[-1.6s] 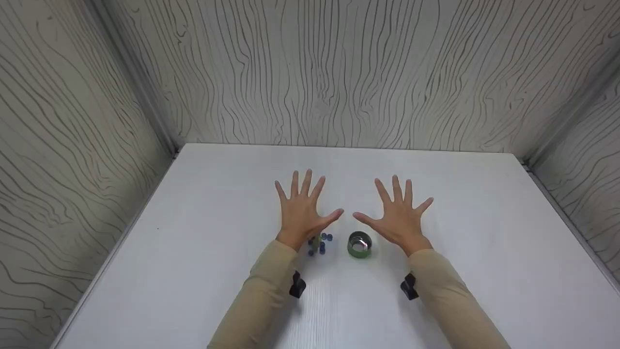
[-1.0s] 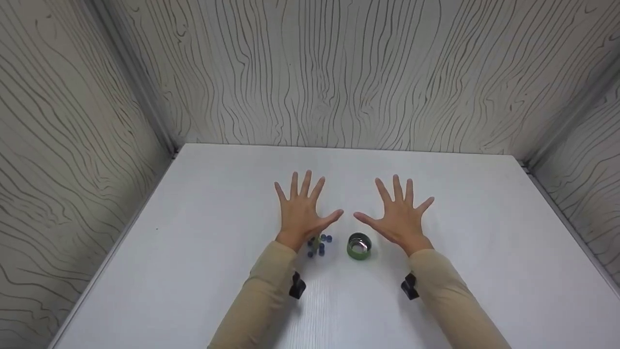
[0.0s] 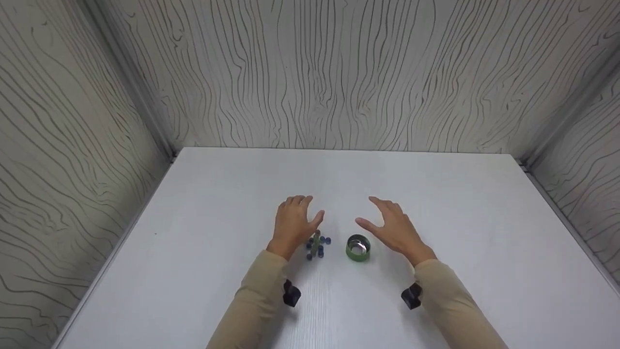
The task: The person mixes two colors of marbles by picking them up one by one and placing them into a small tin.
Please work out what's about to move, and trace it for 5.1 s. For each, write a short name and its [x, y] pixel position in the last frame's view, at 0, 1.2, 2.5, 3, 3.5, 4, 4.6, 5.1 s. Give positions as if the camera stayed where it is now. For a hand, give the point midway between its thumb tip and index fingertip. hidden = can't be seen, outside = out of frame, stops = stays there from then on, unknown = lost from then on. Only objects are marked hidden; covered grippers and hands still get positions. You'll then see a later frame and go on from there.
left hand: [325, 212] [315, 226] [309, 231] [308, 238] [306, 241] stops
right hand: [372, 218] [370, 239] [360, 251] stops

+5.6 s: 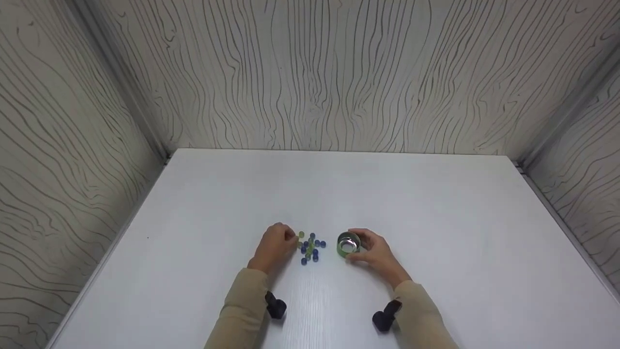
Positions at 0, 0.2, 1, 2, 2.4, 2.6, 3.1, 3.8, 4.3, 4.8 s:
light green marble: [296, 238] [296, 238] [297, 232] [315, 230] [322, 232] [325, 233] [332, 234] [340, 234] [344, 236] [345, 238]
left hand: [302, 247] [302, 246] [305, 241] [322, 239] [328, 241] [332, 242] [338, 242] [345, 241] [350, 243] [351, 246]

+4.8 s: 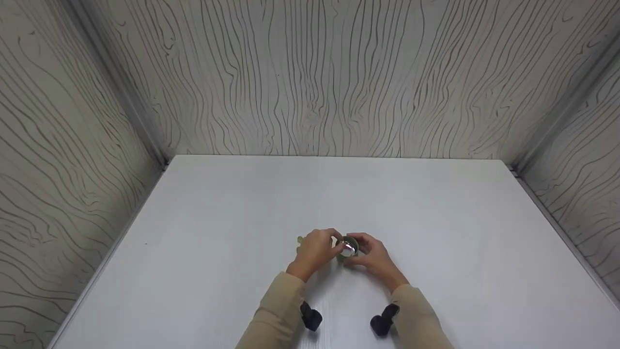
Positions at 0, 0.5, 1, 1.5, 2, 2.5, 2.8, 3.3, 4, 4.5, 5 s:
left hand: [350, 250] [349, 253] [348, 253] [341, 250] [333, 245] [326, 242] [323, 241] [317, 242] [311, 243] stops

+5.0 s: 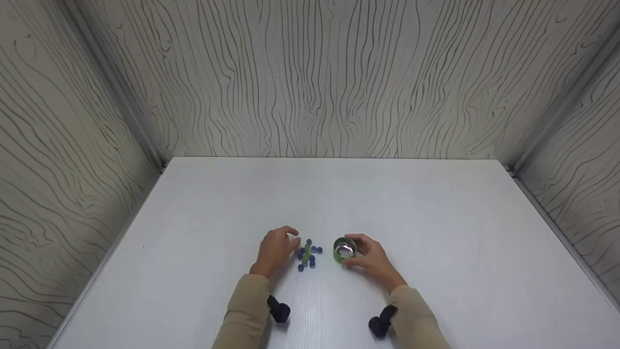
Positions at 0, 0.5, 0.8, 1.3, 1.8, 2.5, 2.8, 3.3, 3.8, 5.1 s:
light green marble: hidden [298, 239] [298, 239] [298, 240] [298, 240] [298, 239] [299, 240] [304, 238] [308, 236] [327, 238]
left hand: [306, 245] [306, 246] [305, 247] [306, 248] [306, 249] [305, 248] [305, 248] [310, 247] [315, 244] [334, 246]

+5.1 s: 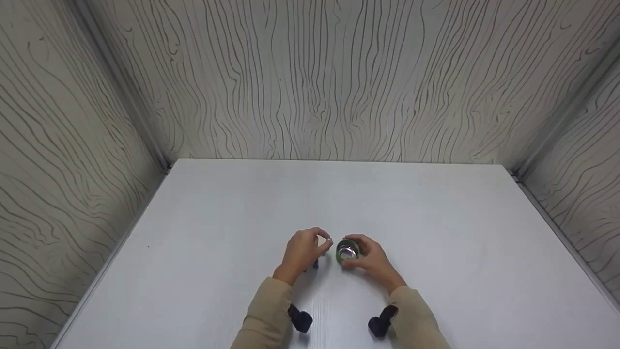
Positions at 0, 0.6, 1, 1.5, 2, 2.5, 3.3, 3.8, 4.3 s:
light green marble: [330, 240] [335, 242] [338, 243] [341, 243] [343, 245] [343, 246] hidden hidden hidden

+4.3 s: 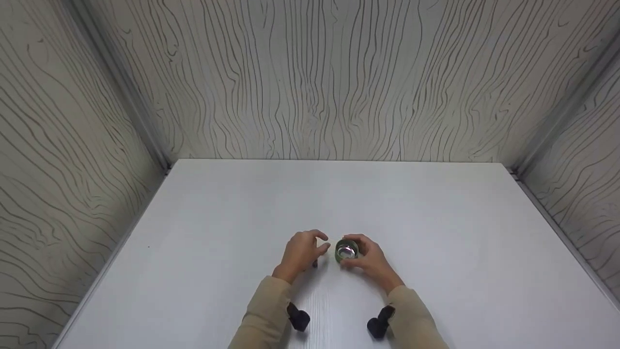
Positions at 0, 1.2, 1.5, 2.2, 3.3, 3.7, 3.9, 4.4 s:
left hand: [335, 250] [316, 248] [313, 249] [308, 255] [306, 260] stops

